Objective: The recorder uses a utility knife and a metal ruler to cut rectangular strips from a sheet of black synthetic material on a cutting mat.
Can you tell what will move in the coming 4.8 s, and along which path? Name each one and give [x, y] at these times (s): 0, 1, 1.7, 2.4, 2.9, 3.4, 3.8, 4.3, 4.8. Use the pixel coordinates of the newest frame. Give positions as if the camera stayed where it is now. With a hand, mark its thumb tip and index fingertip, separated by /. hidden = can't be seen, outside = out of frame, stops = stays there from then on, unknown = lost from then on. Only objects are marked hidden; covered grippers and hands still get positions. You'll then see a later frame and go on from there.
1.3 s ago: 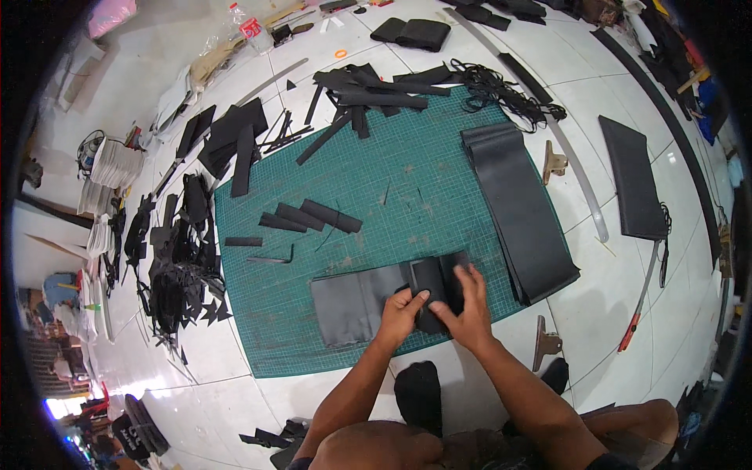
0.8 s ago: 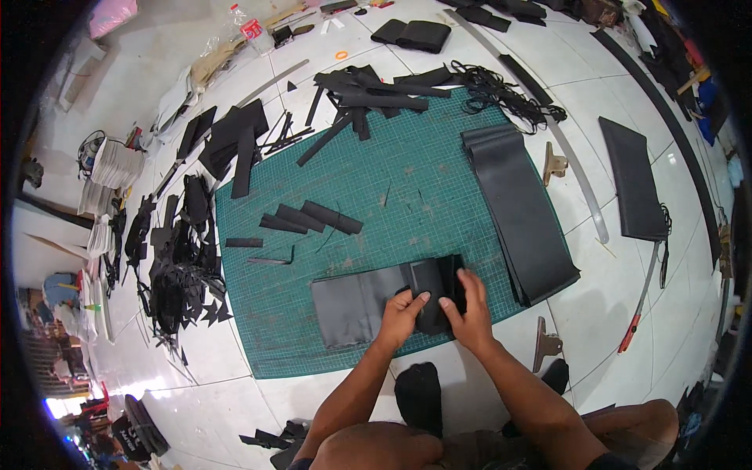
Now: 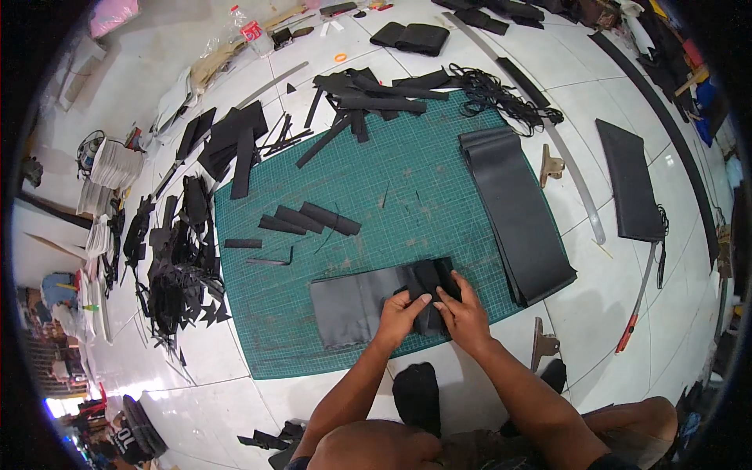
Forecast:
right hand: [437, 305]/[440, 289] [438, 304]/[451, 279] [444, 298]/[455, 278] [435, 305]/[444, 288] [442, 300]/[449, 284] [442, 299]/[457, 281] [436, 308]/[440, 295] stops

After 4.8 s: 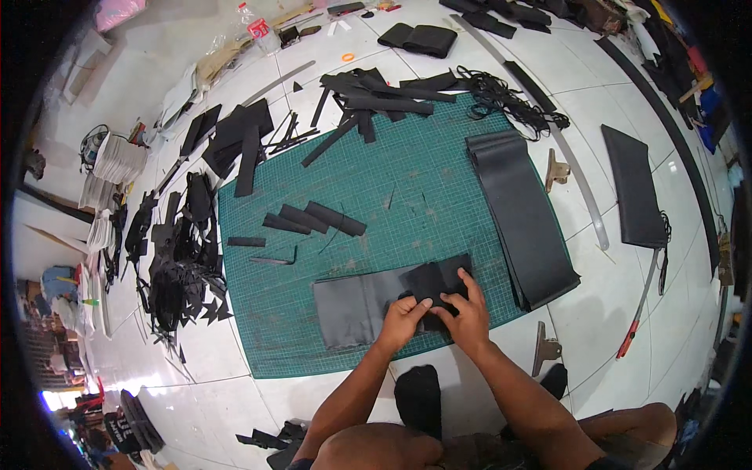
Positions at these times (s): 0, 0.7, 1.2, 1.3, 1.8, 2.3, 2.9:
left hand: [427, 300]/[435, 306] [426, 299]/[433, 306] [427, 300]/[432, 306] [430, 300]/[435, 308] [430, 296]/[434, 302] [417, 293]/[432, 291] [413, 297]/[424, 289]
right hand: [434, 312]/[443, 295] [437, 307]/[442, 295] [437, 304]/[449, 293] [436, 307]/[447, 298] [453, 293]/[460, 281] [448, 285]/[488, 262] [452, 292]/[455, 271]

